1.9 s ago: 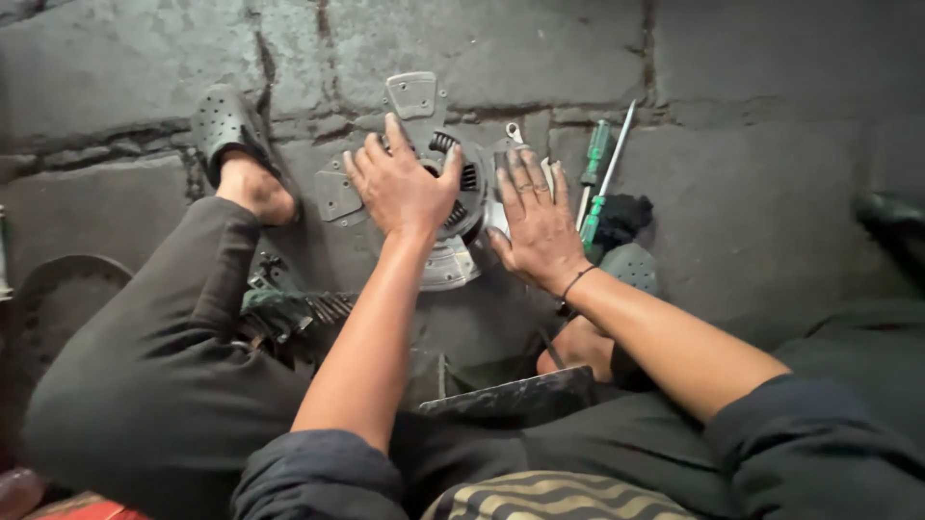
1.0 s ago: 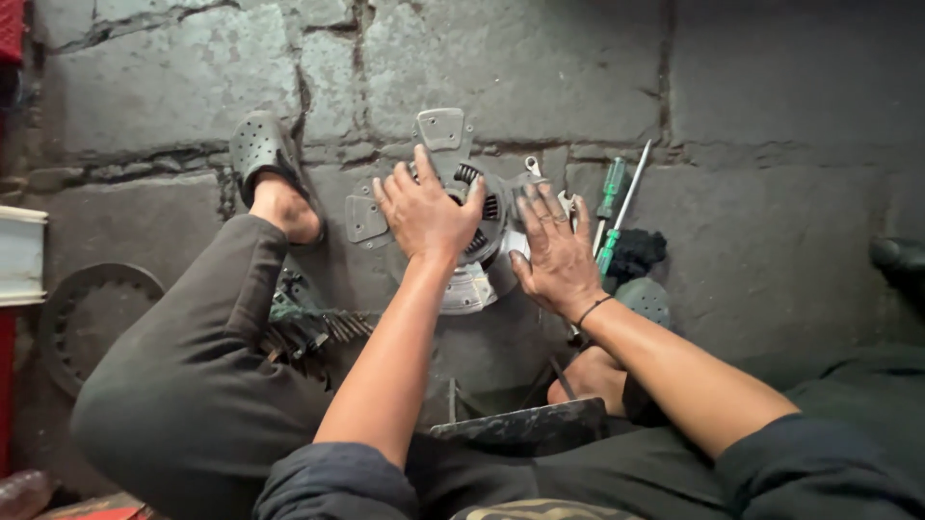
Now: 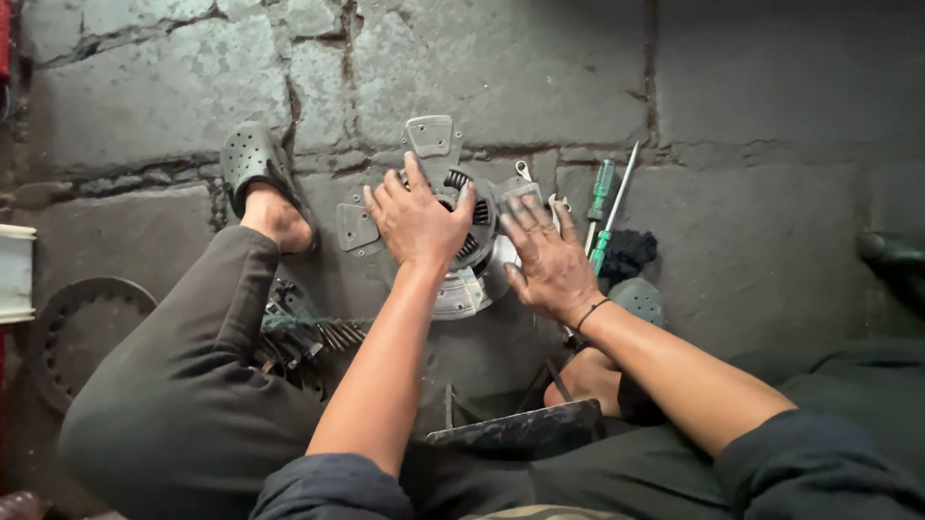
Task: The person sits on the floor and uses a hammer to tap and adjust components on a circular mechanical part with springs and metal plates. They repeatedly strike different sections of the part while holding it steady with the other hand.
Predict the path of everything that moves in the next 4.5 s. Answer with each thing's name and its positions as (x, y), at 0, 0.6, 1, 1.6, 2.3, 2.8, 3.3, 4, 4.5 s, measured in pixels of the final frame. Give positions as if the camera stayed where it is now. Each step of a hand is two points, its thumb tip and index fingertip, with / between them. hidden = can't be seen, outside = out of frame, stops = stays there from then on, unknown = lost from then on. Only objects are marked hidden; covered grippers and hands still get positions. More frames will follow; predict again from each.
left hand: (472, 189)/(402, 153) (441, 222)/(395, 189) (445, 219)/(403, 195) stops

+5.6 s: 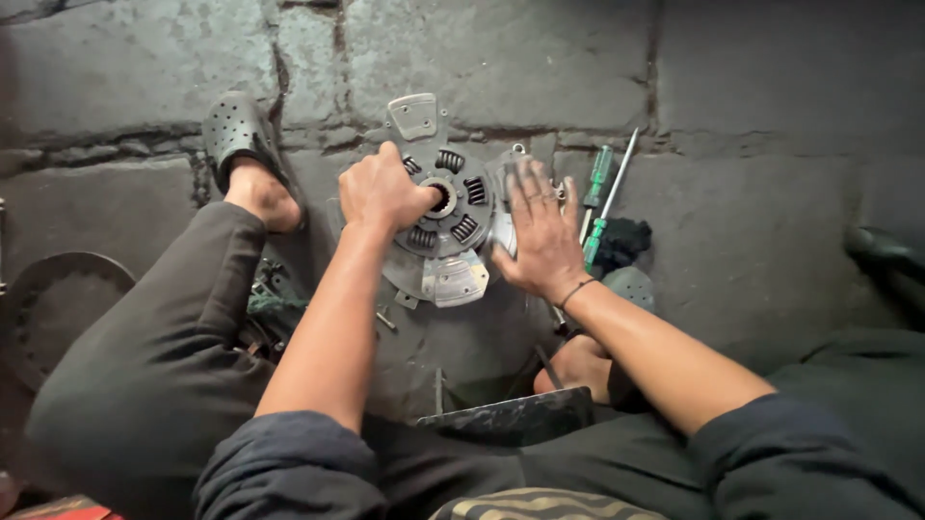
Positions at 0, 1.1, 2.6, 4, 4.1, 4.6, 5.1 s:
dark gray piece of sandpaper: (517, 182) hidden hidden (507, 225) (508, 226) (530, 201) (550, 178)
left hand: (437, 193)/(391, 170) (438, 192)/(392, 170) (434, 191)/(392, 168) (432, 178)/(379, 175) stops
right hand: (493, 250)/(508, 178) (497, 243)/(508, 176) (503, 249)/(504, 178) (523, 255)/(498, 224) (522, 250)/(501, 222) (502, 277)/(475, 255) (564, 163)/(549, 166)

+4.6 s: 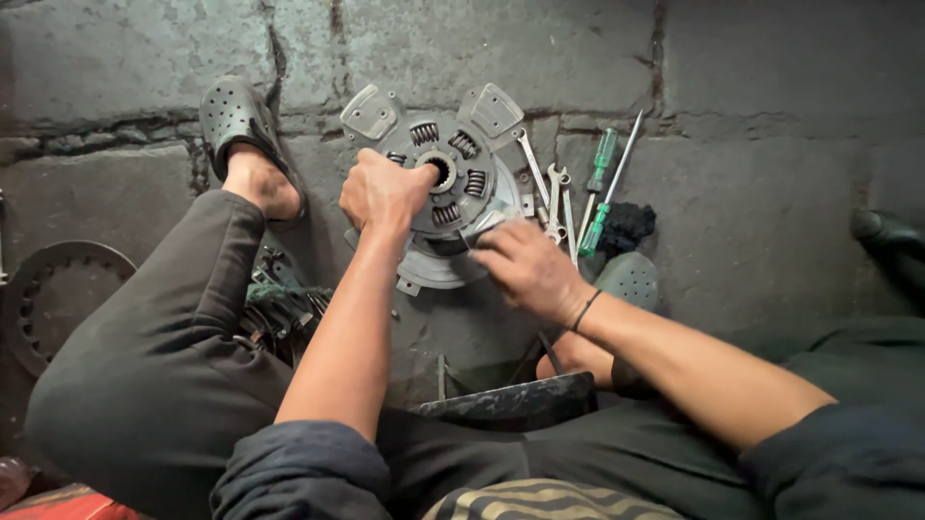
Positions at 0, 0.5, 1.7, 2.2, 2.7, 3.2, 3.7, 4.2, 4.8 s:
dark gray piece of sandpaper: (530, 193) (550, 169) hidden hidden hidden hidden hidden hidden (578, 152)
right hand: (502, 271)/(475, 249) (565, 154)/(550, 157) (537, 231)/(518, 156) (534, 228)/(504, 162) (548, 218)/(535, 139) (536, 224)/(537, 152) (544, 216)/(536, 160) (547, 212)/(535, 151) (561, 159)/(567, 128)

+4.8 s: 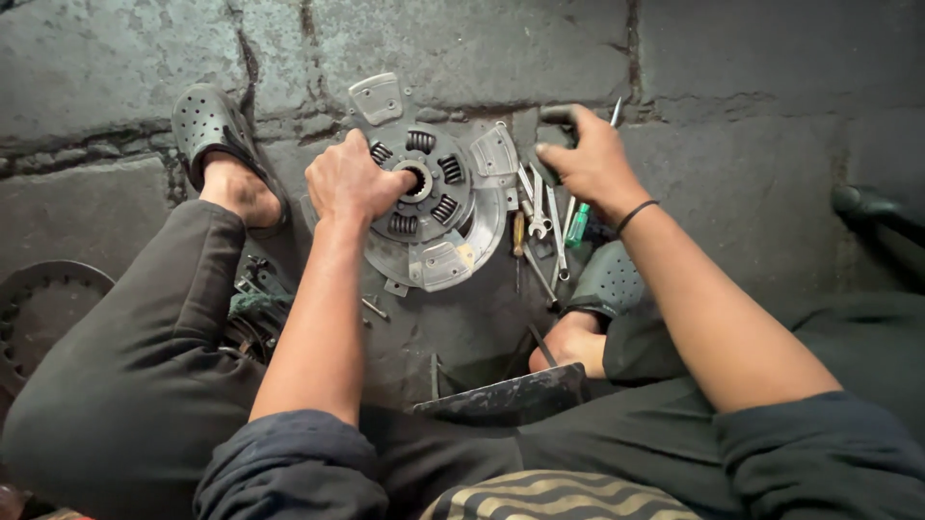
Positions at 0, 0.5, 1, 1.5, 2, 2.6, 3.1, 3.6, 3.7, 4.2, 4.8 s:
dark gray piece of sandpaper: (555, 142) (520, 174) (518, 168) (515, 161) (513, 154) (515, 170) (514, 180) (516, 184) (515, 168) (513, 167) (507, 153)
right hand: (539, 150)/(543, 119) (509, 168)/(524, 187) (505, 158)/(527, 185) (499, 156)/(519, 176) (506, 152)/(526, 175) (504, 164)/(500, 170) (498, 171)/(500, 161) (502, 175)/(505, 167) (500, 168)/(505, 168) (499, 163)/(511, 173) (498, 146)/(502, 167)

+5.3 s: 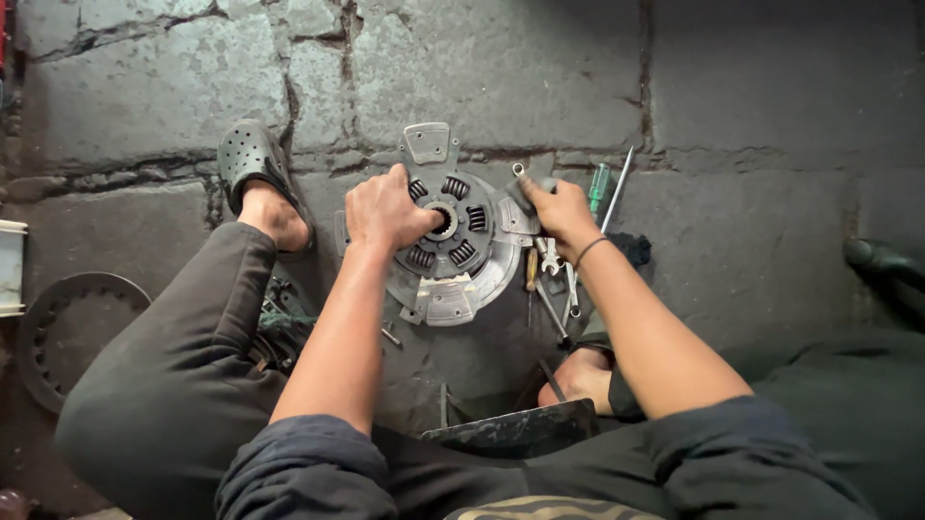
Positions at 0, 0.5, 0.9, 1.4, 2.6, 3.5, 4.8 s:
dark gray piece of sandpaper: (530, 192) (533, 207) (529, 202) (591, 178) hidden (517, 214) (521, 201)
right hand: (519, 183)/(523, 193) (521, 201)/(522, 202) (522, 191)/(527, 205) (579, 173)/(571, 190) (506, 254)/(521, 226) (527, 226)/(521, 208) (528, 221)/(535, 212)

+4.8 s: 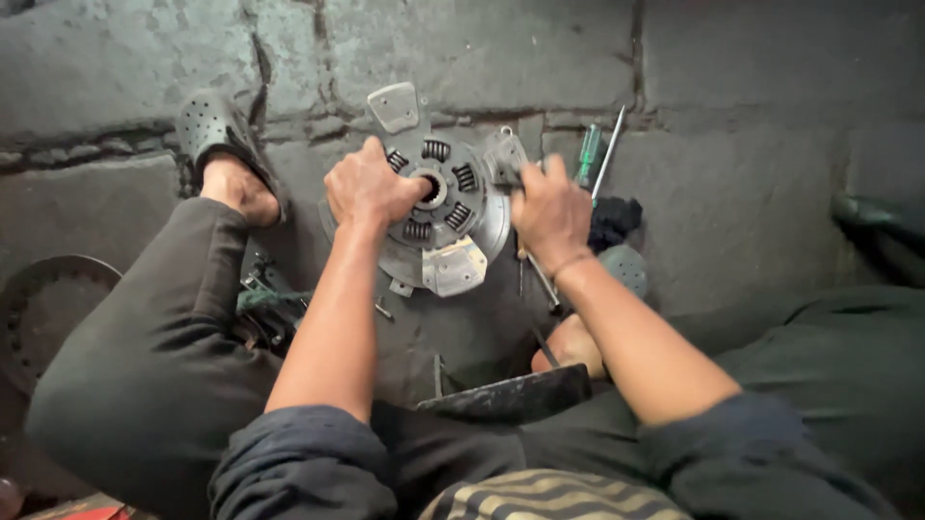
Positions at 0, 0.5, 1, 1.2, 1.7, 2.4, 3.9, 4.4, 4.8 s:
dark gray piece of sandpaper: (509, 170) (520, 182) (516, 175) (519, 167) (515, 168) (568, 173) (538, 182) (532, 184) (522, 170)
right hand: (516, 191)/(524, 181) (519, 198)/(529, 189) (521, 190)/(530, 183) (520, 189)/(531, 180) (520, 182)/(529, 178) (572, 163)/(568, 171) (520, 177)/(522, 178) (518, 174)/(522, 181) (504, 173)/(525, 169)

